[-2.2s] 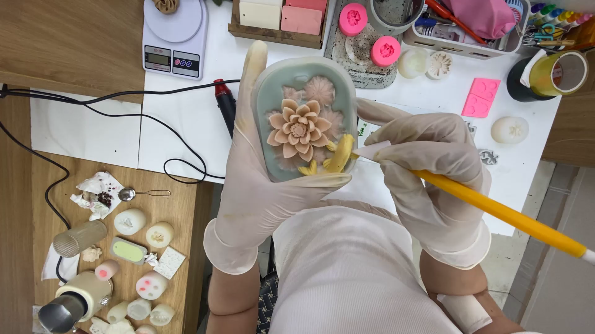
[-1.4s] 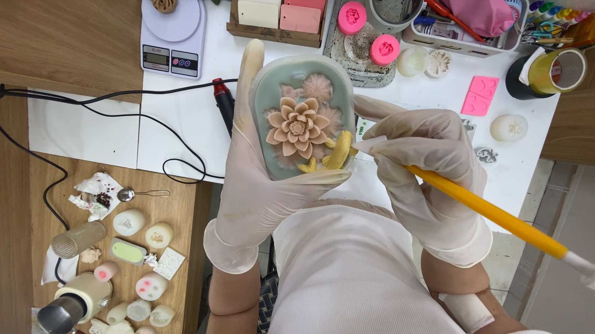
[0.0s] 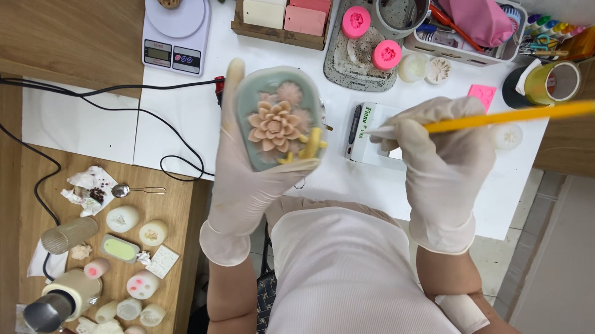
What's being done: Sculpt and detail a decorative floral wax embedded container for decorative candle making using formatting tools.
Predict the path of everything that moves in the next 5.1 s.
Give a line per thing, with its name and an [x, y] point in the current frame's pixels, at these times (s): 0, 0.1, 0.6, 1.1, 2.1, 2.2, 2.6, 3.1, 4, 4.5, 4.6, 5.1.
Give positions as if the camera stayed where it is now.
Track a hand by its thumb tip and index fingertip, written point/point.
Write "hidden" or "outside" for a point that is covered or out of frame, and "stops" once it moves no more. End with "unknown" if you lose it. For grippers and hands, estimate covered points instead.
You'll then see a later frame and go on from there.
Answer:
pale green candle with pink lotus and yellow figure: [279, 121] [256, 127] [207, 165] [218, 160] [220, 161] [220, 161] [221, 159] [223, 156] [277, 132] [314, 140] stops
yellow sculpting tool with white tips: [493, 118] [473, 98] [339, 63] [340, 67] [319, 62] [320, 60] [341, 58] [346, 66] [484, 158] [501, 171] [497, 172] [498, 187]
left hand: [321, 168]/[235, 61] [292, 167]/[222, 78] [240, 188]/[181, 134] [249, 186]/[190, 127] [251, 187]/[191, 127] [252, 188]/[190, 126] [254, 187]/[192, 126] [255, 183]/[195, 124] [315, 182]/[238, 71] [348, 217]/[282, 61] stops
right hand: [402, 122]/[431, 125] [396, 106]/[417, 104] [312, 79]/[315, 78] [315, 82]/[311, 81] [307, 78]/[315, 78] [308, 76]/[315, 77] [318, 70]/[315, 75] [321, 77]/[315, 77] [410, 138]/[398, 145] [441, 172]/[417, 171] [434, 171]/[411, 171] [422, 172]/[403, 167]

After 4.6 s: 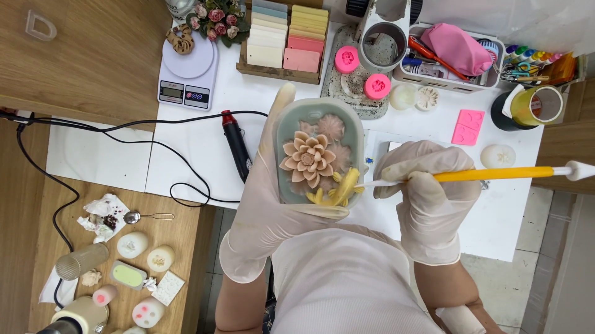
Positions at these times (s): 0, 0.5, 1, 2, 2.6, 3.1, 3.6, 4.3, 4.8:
pale green candle with pink lotus and yellow figure: [318, 153] [316, 153] [314, 153] [293, 150] [208, 183] [218, 175] [220, 174] [230, 170] [273, 153]
yellow sculpting tool with white tips: [480, 174] [482, 188] [478, 188] [465, 134] [310, 84] [300, 93] [303, 90] [316, 68] [450, 147]
left hand: [349, 216]/[290, 87] [346, 216]/[288, 87] [343, 220]/[284, 86] [340, 190]/[249, 98] [250, 202]/[170, 155] [257, 196]/[181, 143] [259, 197]/[185, 142] [271, 196]/[191, 137] [326, 187]/[214, 115]
right hand: [423, 175]/[406, 178] [413, 176]/[398, 176] [412, 177]/[408, 173] [411, 138]/[414, 141] [299, 102]/[302, 102] [294, 113]/[297, 107] [293, 109]/[297, 103] [295, 87]/[310, 92] [386, 139]/[377, 160]

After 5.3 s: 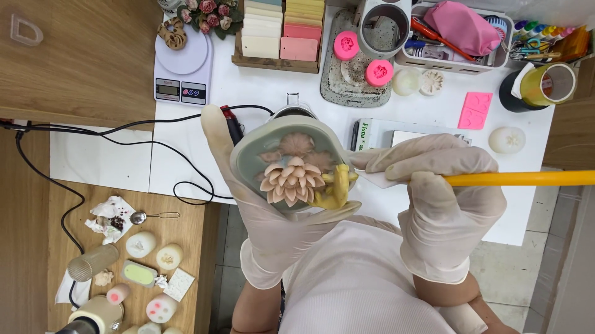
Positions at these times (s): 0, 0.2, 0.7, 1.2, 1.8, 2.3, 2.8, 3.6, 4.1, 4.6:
pale green candle with pink lotus and yellow figure: [291, 168] [291, 169] [291, 167] [285, 163] [280, 159] [277, 157] stops
yellow sculpting tool with white tips: [497, 178] [496, 179] [490, 171] [483, 167] [479, 160] [481, 158] [475, 171] [466, 207] [471, 208] [458, 215]
left hand: [355, 207]/[217, 127] [340, 213]/[297, 167] [347, 208]/[279, 150] [340, 205]/[249, 142] [345, 201]/[221, 131] [344, 196]/[197, 125] [343, 195]/[196, 124] [346, 185]/[198, 122] [346, 184]/[196, 115] [346, 176]/[197, 124]
right hand: [422, 172]/[396, 185] [419, 168]/[405, 180] [407, 163]/[398, 179] [394, 158]/[396, 166] [388, 155]/[391, 168] [390, 154]/[394, 167] [378, 162]/[377, 175] [373, 169]/[369, 168] [383, 172]/[366, 172] [372, 174]/[363, 171]

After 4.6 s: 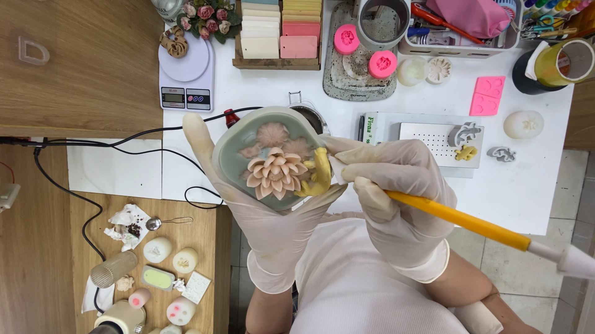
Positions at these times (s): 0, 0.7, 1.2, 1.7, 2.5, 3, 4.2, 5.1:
pale green candle with pink lotus and yellow figure: [272, 159] [272, 159] [270, 156] [264, 154] [263, 134] [269, 131] [292, 177] [307, 173]
yellow sculpting tool with white tips: [453, 215] [457, 214] [446, 187] [433, 158] [349, 111] [358, 110] [353, 79] [362, 74]
left hand: [341, 178]/[191, 135] [341, 178]/[193, 137] [340, 180]/[195, 132] [325, 184]/[219, 130] [304, 153]/[230, 113] [308, 151]/[236, 111] [314, 202]/[273, 151] [326, 193]/[286, 149]
right hand: [364, 176]/[356, 174] [366, 173]/[353, 170] [354, 160]/[362, 167] [351, 146]/[362, 148] [336, 101]/[322, 114] [332, 105]/[324, 114] [330, 87]/[337, 90] [338, 79]/[341, 85]

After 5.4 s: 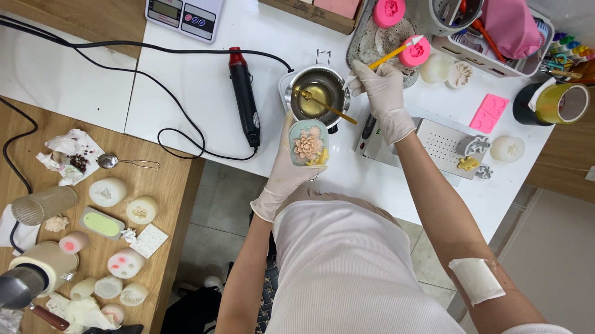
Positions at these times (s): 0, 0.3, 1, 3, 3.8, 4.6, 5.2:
pale green candle with pink lotus and yellow figure: [309, 144] [310, 143] [307, 143] hidden [338, 145] [299, 145] [347, 167]
yellow sculpting tool with white tips: [383, 60] [385, 60] [384, 77] hidden [420, 84] outside [529, 131]
right hand: [356, 62]/[355, 72] [357, 58]/[358, 66] [359, 86]/[353, 80] [393, 122]/[415, 91] [392, 80]/[384, 75] outside [512, 152]/[493, 169]

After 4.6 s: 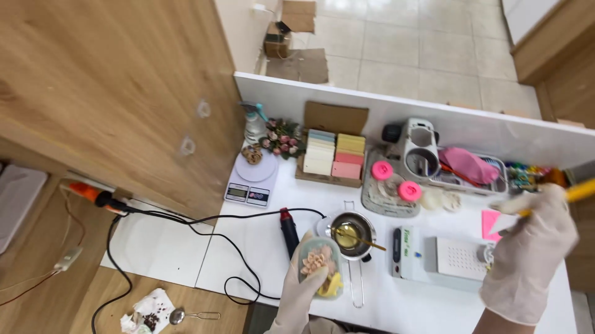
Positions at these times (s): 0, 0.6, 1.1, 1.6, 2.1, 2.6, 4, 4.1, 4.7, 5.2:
pale green candle with pink lotus and yellow figure: [320, 267] [360, 277] [394, 293] [384, 303] [404, 213] [432, 195] [377, 254] [379, 255] [386, 254] [394, 257]
yellow sculpting tool with white tips: [558, 199] [476, 224] [472, 201] [479, 198] [533, 208] [561, 203] [518, 302] [509, 301] [525, 318] [545, 316]
left hand: [325, 271]/[311, 238] [346, 264]/[351, 247] [381, 278]/[374, 257] [371, 283]/[366, 264] [408, 217]/[370, 189] [458, 201]/[395, 168] [388, 265]/[340, 234] [394, 266]/[343, 236] [421, 272]/[355, 234] [437, 282]/[356, 232]
right hand: [557, 209]/[524, 214] [474, 241]/[475, 259] [471, 216]/[474, 238] [474, 208]/[470, 230] [522, 213]/[503, 231] [529, 204]/[516, 206] [468, 275]/[463, 262] [460, 274]/[458, 259] [462, 283]/[458, 277] [476, 283]/[471, 276]

